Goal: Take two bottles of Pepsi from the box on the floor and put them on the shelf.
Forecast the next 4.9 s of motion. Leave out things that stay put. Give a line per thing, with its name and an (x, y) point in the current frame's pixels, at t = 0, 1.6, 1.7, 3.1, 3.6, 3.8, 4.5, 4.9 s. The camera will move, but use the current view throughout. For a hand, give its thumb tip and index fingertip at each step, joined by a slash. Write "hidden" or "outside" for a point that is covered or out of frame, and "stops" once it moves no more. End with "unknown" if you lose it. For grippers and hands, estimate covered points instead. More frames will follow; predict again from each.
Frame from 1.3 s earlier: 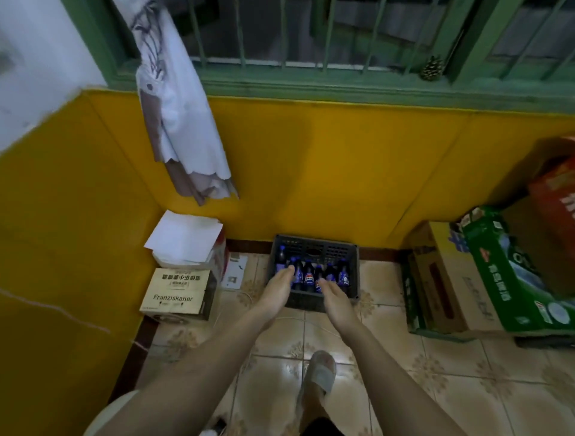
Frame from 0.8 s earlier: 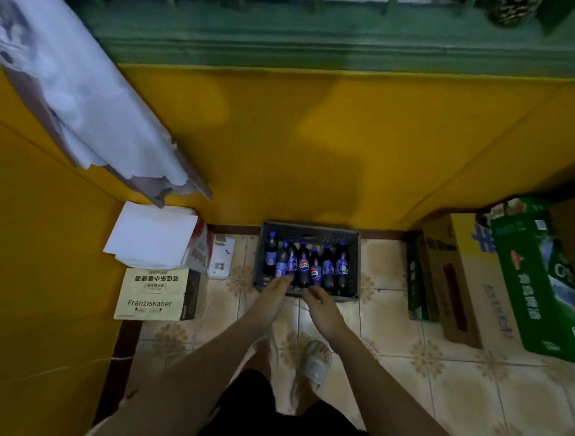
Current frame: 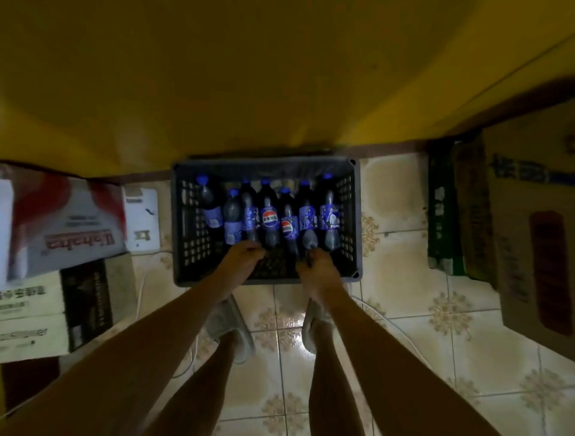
Pepsi bottle with blue cap: (307, 214) (302, 216) (295, 220) hidden hidden hidden hidden hidden
Pepsi bottle with blue cap: (330, 212) (324, 225) (321, 230) hidden hidden hidden hidden hidden
left hand: (262, 258)/(264, 253) (309, 223)/(306, 224) (297, 229)/(299, 228) unknown
right hand: (296, 265)/(305, 255) (315, 225)/(324, 222) (314, 230)/(318, 226) unknown

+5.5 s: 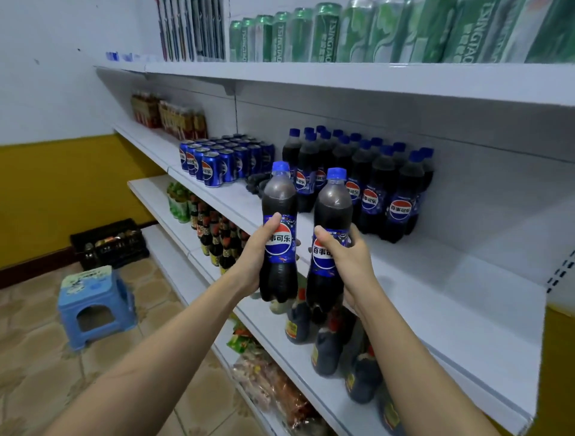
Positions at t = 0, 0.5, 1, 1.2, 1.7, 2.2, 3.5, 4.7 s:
Pepsi bottle with blue cap: (279, 234) (299, 192) (311, 186) (314, 188) (326, 186) (328, 182) hidden hidden
Pepsi bottle with blue cap: (330, 243) (336, 200) (338, 195) (343, 197) (348, 193) (350, 190) hidden hidden
left hand: (285, 217)/(296, 233) (309, 191)/(304, 184) (314, 195)/(314, 180) (305, 218)/(309, 197) (315, 216)/(309, 202) (315, 213)/(312, 207) outside unknown
right hand: (314, 231)/(323, 222) (321, 198)/(335, 185) (325, 193)/(343, 184) (326, 217)/(347, 204) (333, 224)/(348, 219) (336, 221)/(346, 226) outside unknown

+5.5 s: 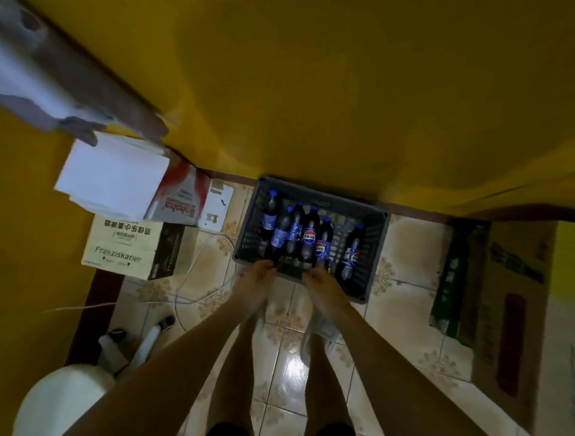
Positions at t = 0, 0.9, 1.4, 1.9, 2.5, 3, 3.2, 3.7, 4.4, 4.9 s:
Pepsi bottle with blue cap: (280, 234) (281, 229) (285, 229) (283, 234) (283, 237) outside outside hidden hidden hidden
Pepsi bottle with blue cap: (323, 243) (323, 242) (324, 242) (325, 244) (317, 251) outside outside hidden hidden hidden
left hand: (274, 269)/(276, 265) (286, 247)/(268, 238) (296, 240)/(278, 232) (287, 244)/(289, 242) (287, 253)/(293, 246) outside/(142, 365) outside unknown
right hand: (304, 272)/(300, 279) (310, 254)/(326, 249) (318, 259)/(326, 255) (314, 254)/(324, 252) (321, 271)/(316, 254) outside/(152, 367) outside unknown

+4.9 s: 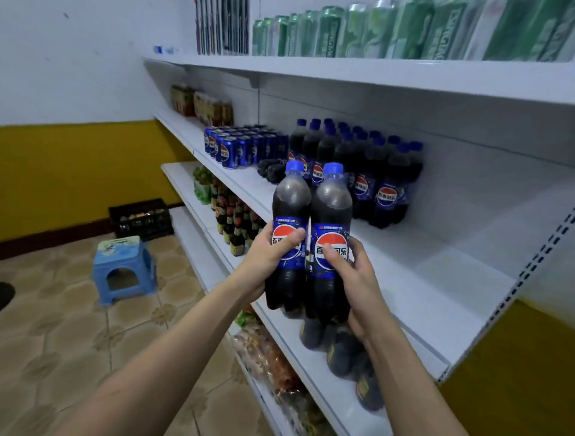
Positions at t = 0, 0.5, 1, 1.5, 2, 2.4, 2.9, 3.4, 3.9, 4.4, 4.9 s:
Pepsi bottle with blue cap: (288, 237) (327, 194) (344, 189) (347, 190) (356, 186) (353, 181) (350, 186) stops
Pepsi bottle with blue cap: (330, 245) (364, 204) (364, 193) (369, 199) (377, 193) (377, 191) (373, 195) stops
left hand: (305, 231)/(299, 224) (339, 198)/(330, 185) (346, 196)/(344, 178) (341, 220)/(335, 199) (351, 214)/(339, 197) (355, 224)/(353, 215) (436, 262)/(448, 261) outside unknown
right hand: (322, 247)/(329, 233) (347, 214)/(362, 205) (353, 199)/(367, 191) (350, 234)/(370, 219) (358, 223)/(379, 215) (360, 230)/(373, 214) (453, 268)/(475, 270) unknown

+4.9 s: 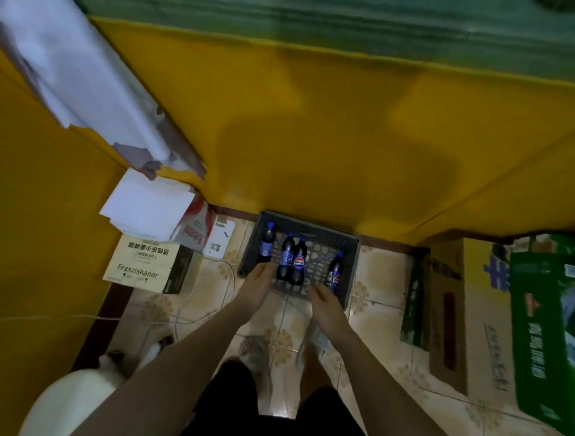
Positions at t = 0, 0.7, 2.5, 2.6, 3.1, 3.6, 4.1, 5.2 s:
Pepsi bottle with blue cap: (286, 257) (286, 257) (106, 240) (76, 270) outside hidden hidden hidden
Pepsi bottle with blue cap: (299, 262) (299, 262) (137, 205) (89, 228) outside hidden hidden hidden
left hand: (273, 261)/(279, 267) (288, 266)/(290, 264) (102, 246)/(149, 243) (73, 261)/(121, 265) outside unknown
right hand: (307, 284)/(305, 286) (305, 272)/(305, 274) (154, 242)/(170, 211) (119, 262)/(136, 224) outside unknown

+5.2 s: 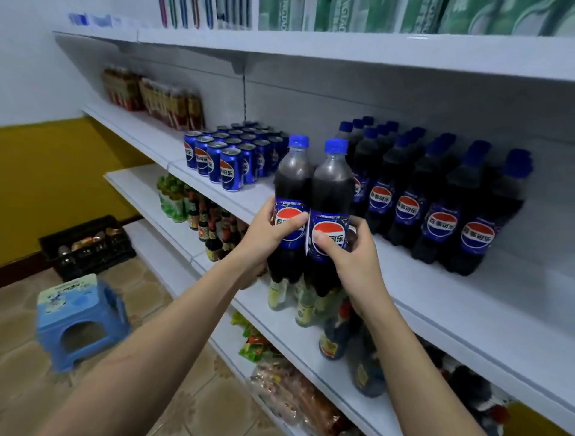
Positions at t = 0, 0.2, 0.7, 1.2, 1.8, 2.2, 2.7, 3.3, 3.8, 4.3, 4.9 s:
Pepsi bottle with blue cap: (290, 211) (304, 192) (310, 180) (321, 175) (305, 164) (310, 173) hidden hidden hidden hidden hidden
Pepsi bottle with blue cap: (329, 218) (329, 203) (320, 182) (327, 175) (326, 175) (335, 184) hidden hidden hidden hidden hidden
left hand: (308, 215)/(295, 200) (319, 205)/(309, 186) (317, 196)/(318, 174) (324, 189)/(323, 170) (315, 161)/(315, 153) (477, 242)/(490, 244) unknown
right hand: (315, 233)/(335, 216) (320, 219)/(342, 205) (325, 202)/(346, 191) (336, 199)/(354, 191) (332, 212)/(368, 205) (486, 281)/(516, 274) unknown

